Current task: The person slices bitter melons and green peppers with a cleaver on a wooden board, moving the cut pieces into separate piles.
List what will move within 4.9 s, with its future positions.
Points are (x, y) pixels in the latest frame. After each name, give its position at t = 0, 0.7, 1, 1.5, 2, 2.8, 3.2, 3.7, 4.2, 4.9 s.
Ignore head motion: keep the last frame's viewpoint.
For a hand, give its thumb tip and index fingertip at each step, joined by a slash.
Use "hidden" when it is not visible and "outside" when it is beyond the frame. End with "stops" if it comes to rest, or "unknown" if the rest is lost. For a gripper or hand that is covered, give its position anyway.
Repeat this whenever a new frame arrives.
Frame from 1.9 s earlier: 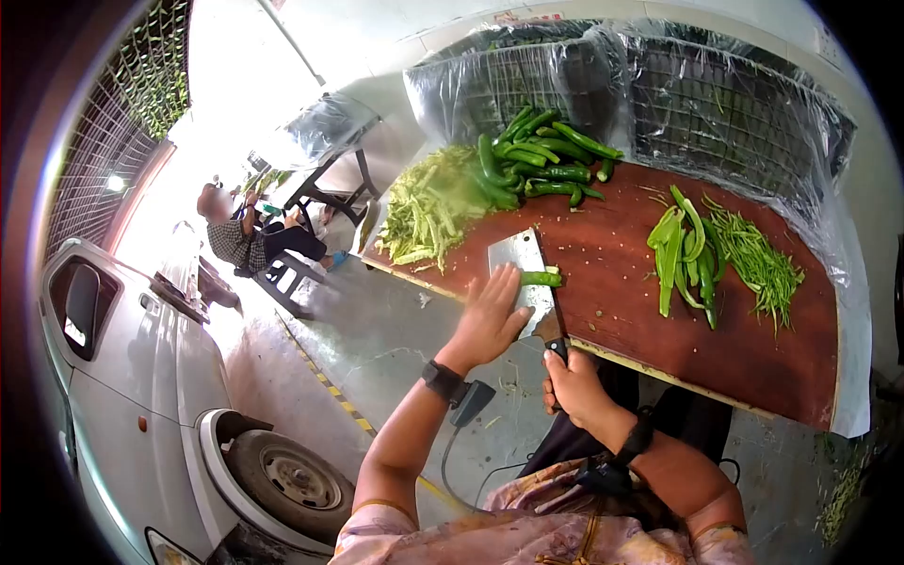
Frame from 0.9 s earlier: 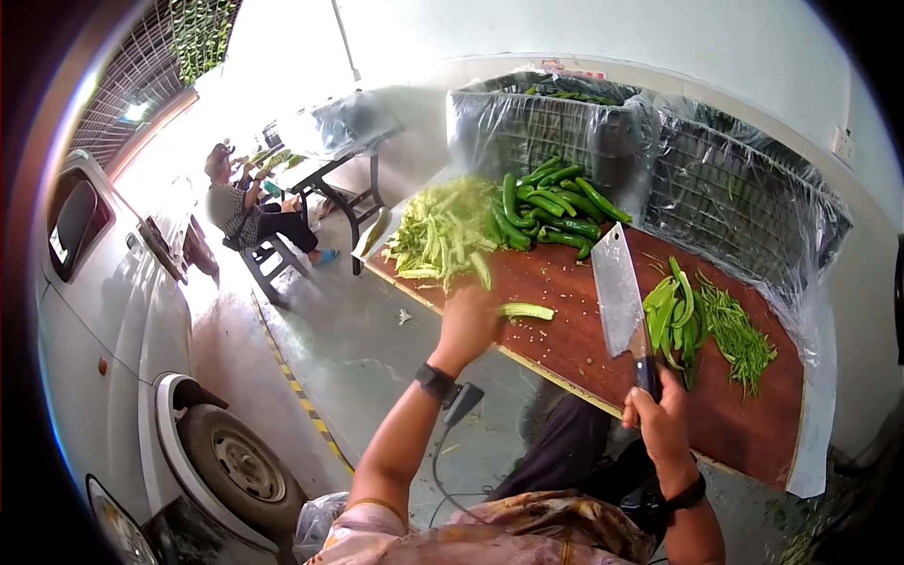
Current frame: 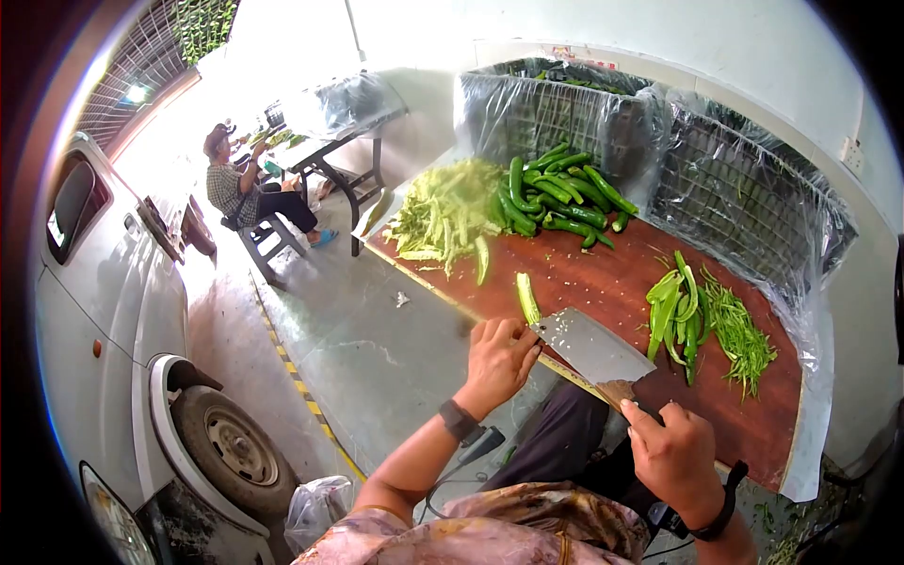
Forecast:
steel cleaver with black handle: (600, 357) (587, 345) (581, 337) (584, 339) (582, 318) (527, 259) (520, 254) (507, 234) (511, 250) (498, 253)
green pepper half: (528, 299) (516, 297) stops
left hand: (536, 346)/(536, 335) (533, 345)/(530, 330) (531, 342)/(527, 325) (530, 338)/(526, 320) (534, 331)/(536, 318) (532, 334)/(535, 319) (531, 334)/(532, 320) (529, 336)/(531, 321) (528, 335)/(532, 319) (524, 337)/(526, 325)
right hand: (636, 431)/(624, 404) (625, 416)/(610, 391) (616, 407)/(601, 379) (625, 405)/(619, 375) (637, 381)/(633, 361) (558, 328)/(563, 310) (548, 321)/(553, 304) (531, 287)/(536, 273) (548, 320)/(548, 301) (530, 313)/(536, 292)

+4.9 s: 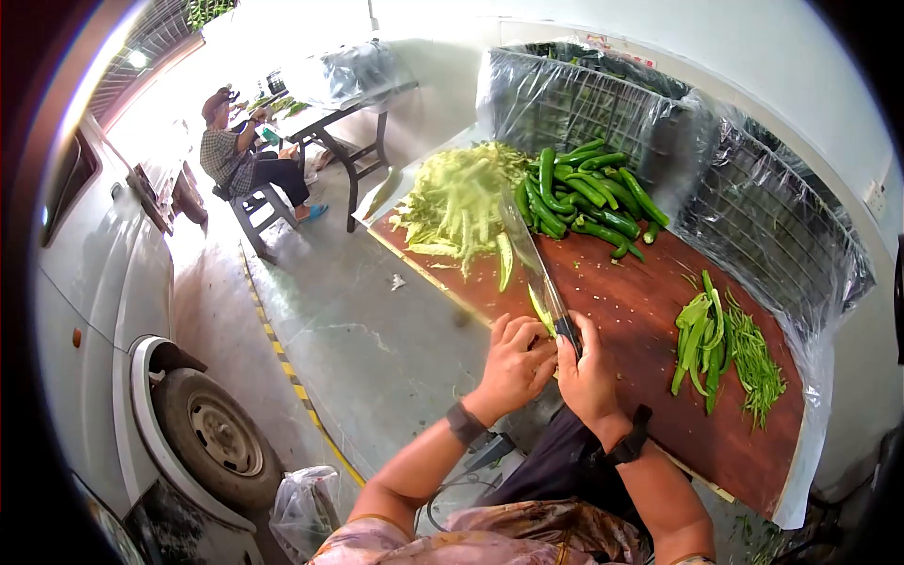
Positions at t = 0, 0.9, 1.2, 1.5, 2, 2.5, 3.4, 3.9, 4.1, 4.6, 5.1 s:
steel cleaver with black handle: (531, 261) (630, 381) (619, 365) (619, 368) (595, 343) (571, 278) (659, 373) (639, 376) (627, 371) (598, 345) (614, 347)
left hand: (550, 356)/(554, 344) (556, 358)/(558, 346) (556, 357)/(558, 345) (554, 358)/(556, 345) (555, 357)/(550, 350) (557, 356)/(560, 340) (533, 311)/(540, 300) (552, 352)/(556, 333) (556, 359)/(556, 340) (552, 360)/(551, 347) (558, 360)/(557, 341)
right hand: (562, 333)/(569, 310) (667, 453)/(662, 429) (647, 444)/(636, 417) (655, 446)/(641, 419) (627, 429)/(612, 400) (592, 331)/(586, 301) (689, 451)/(694, 423) (665, 451)/(666, 425) (658, 447)/(656, 419) (625, 427)/(615, 400) (653, 430)/(640, 401)

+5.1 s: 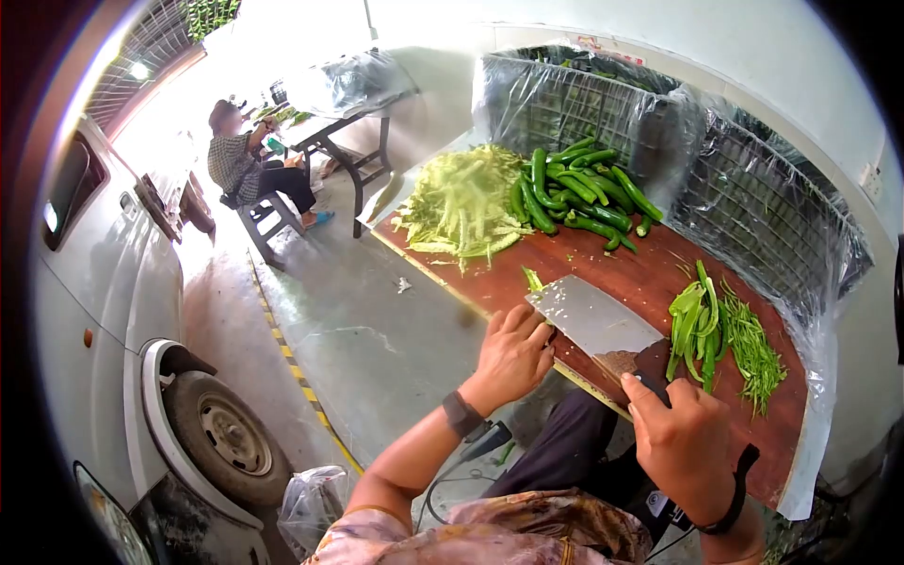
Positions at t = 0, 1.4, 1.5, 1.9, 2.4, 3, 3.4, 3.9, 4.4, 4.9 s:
steel cleaver with black handle: (599, 328) (560, 276) (580, 274) (689, 319) (739, 339) (635, 364) (641, 329) (639, 350) (630, 373) (619, 358)
green pepper half: (534, 282) (541, 299) (542, 298) (536, 311) hidden hidden hidden hidden hidden hidden
green pepper half: (501, 243) (501, 243) (501, 243) (501, 243) (501, 243) (499, 242) (556, 267) (569, 304) (566, 306) (551, 300)
left hand: (551, 347)/(549, 329) (549, 351)/(555, 322) (548, 351)/(555, 323) (542, 347)/(552, 337) (600, 290)/(615, 275) (478, 257)/(472, 252) (526, 289)/(528, 274) (554, 341)/(558, 329) (561, 352)/(561, 342) (558, 351)/(558, 340)
right hand: (641, 409)/(626, 380) (584, 337)/(576, 310) (613, 340)/(610, 311) (706, 409)/(718, 381) (742, 438)/(759, 412) (663, 444)/(670, 418) (673, 416)/(680, 392) (673, 429)/(681, 402) (659, 454)/(653, 426) (645, 443)/(636, 409)

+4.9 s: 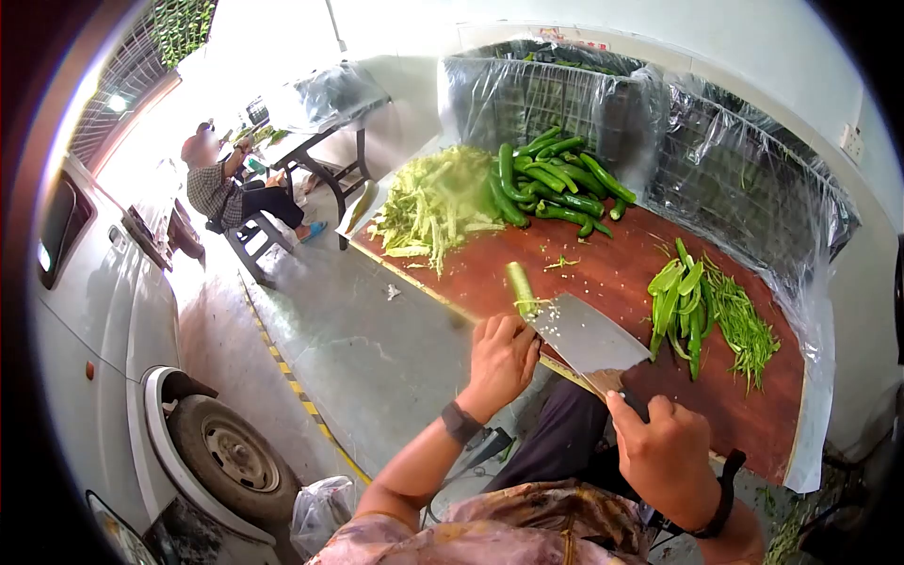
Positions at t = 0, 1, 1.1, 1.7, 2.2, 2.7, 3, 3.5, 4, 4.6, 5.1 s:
steel cleaver with black handle: (592, 343) (558, 313) (532, 285) (577, 275) (608, 304) (581, 347) (544, 302) (648, 340) (526, 242) (706, 238) (637, 274)
green pepper half: (521, 291) (506, 289) (508, 290) (519, 298) (514, 290) (507, 297) (509, 312) (509, 292) (472, 302) (653, 254) hidden
pale pepper core: hidden hidden hidden (526, 233) (531, 258) (531, 258) (531, 258) (531, 258) hidden hidden hidden
left hand: (536, 341)/(534, 331) (534, 339)/(534, 329) (531, 340)/(533, 326) (504, 308)/(512, 291) (511, 318)/(508, 303) (528, 348)/(531, 342) (528, 349)/(529, 335) (511, 324)/(521, 305) (480, 325)/(482, 317) (649, 273)/(661, 252) (514, 226)/(520, 215)
right hand: (627, 427)/(614, 393) (590, 388)/(577, 361) (565, 353)/(555, 329) (621, 340)/(618, 311) (647, 380)/(644, 350) (618, 421)/(611, 389) (571, 370)/(560, 344) (699, 406)/(694, 381) (571, 276)/(558, 257) (748, 323)/(752, 294) (689, 352)/(691, 327)

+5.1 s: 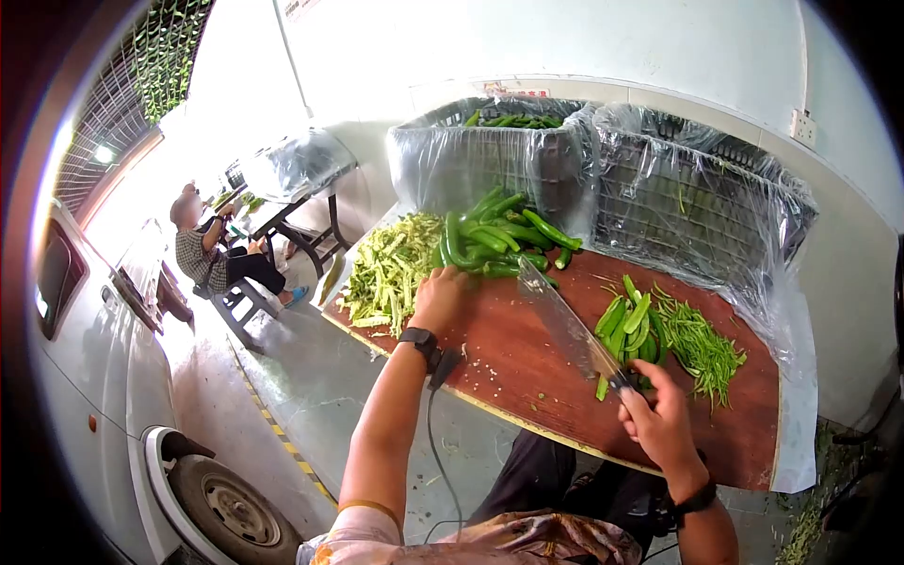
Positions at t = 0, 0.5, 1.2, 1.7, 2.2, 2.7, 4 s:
steel cleaver with black handle: (565, 325) (569, 331) (562, 400) (560, 402) (555, 402) (553, 388) (535, 395)
green pepper: hidden (463, 281) (508, 380) (510, 376) (513, 375) (512, 377) (496, 373)
left hand: (460, 290)/(467, 278) (458, 296)/(458, 274) (499, 393)/(505, 358) (492, 379)/(508, 363) (500, 392)/(505, 359) (499, 394)/(506, 364) (483, 398)/(474, 356)
right hand: (623, 389)/(627, 364) (610, 385)/(598, 382) (595, 455)/(571, 460) (585, 461)/(563, 464) (578, 466)/(559, 467) (568, 449)/(551, 452) (557, 457)/(543, 462)

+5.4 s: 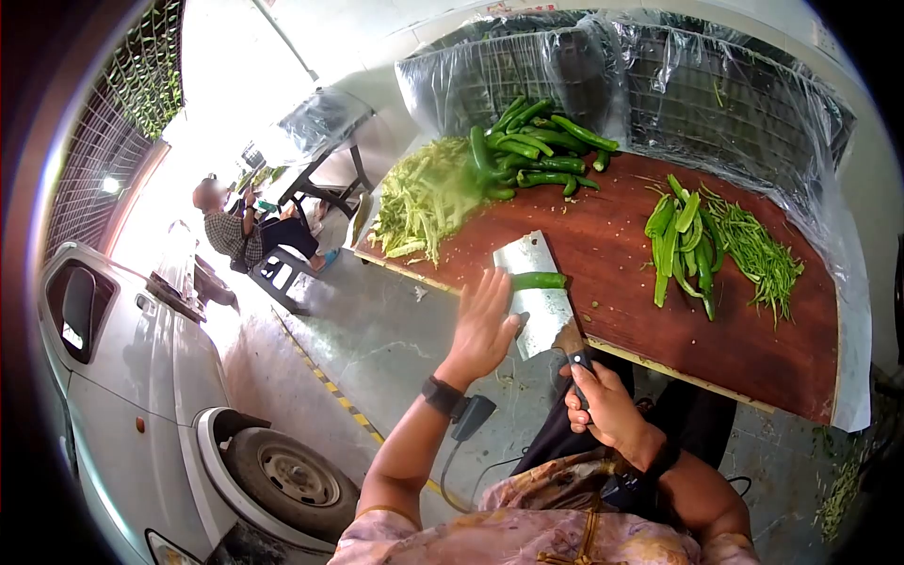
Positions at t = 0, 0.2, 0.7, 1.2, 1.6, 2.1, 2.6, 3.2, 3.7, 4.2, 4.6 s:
steel cleaver with black handle: (538, 299) (529, 293) (535, 277) (616, 259) (613, 311) (602, 311) (589, 318) (580, 307) (555, 224) (610, 264) (612, 294)
green pepper: (534, 281) (533, 280) (522, 234) (470, 233) stops
green pepper half: hidden hidden hidden (541, 290) (544, 272) (536, 270) (529, 271) (524, 271) (526, 277) (543, 285) (553, 272)
left hand: (516, 314)/(501, 270) (518, 313)/(505, 270) (498, 256)/(499, 242) (509, 291)/(506, 286) (551, 313)/(548, 302) (555, 325)/(547, 306) (552, 328)/(549, 316) (553, 328)/(550, 317) (551, 325)/(545, 300) (519, 282)/(528, 262) (561, 316)/(556, 288)
right hand: (573, 364)/(562, 374) (560, 352)/(550, 362) (571, 338)/(562, 346) (664, 349)/(655, 327) (675, 404)/(665, 370) (665, 397)/(646, 365) (639, 418)/(617, 378) (622, 404)/(606, 365) (599, 296)/(586, 261) (660, 342)/(653, 304) (664, 375)/(655, 337)

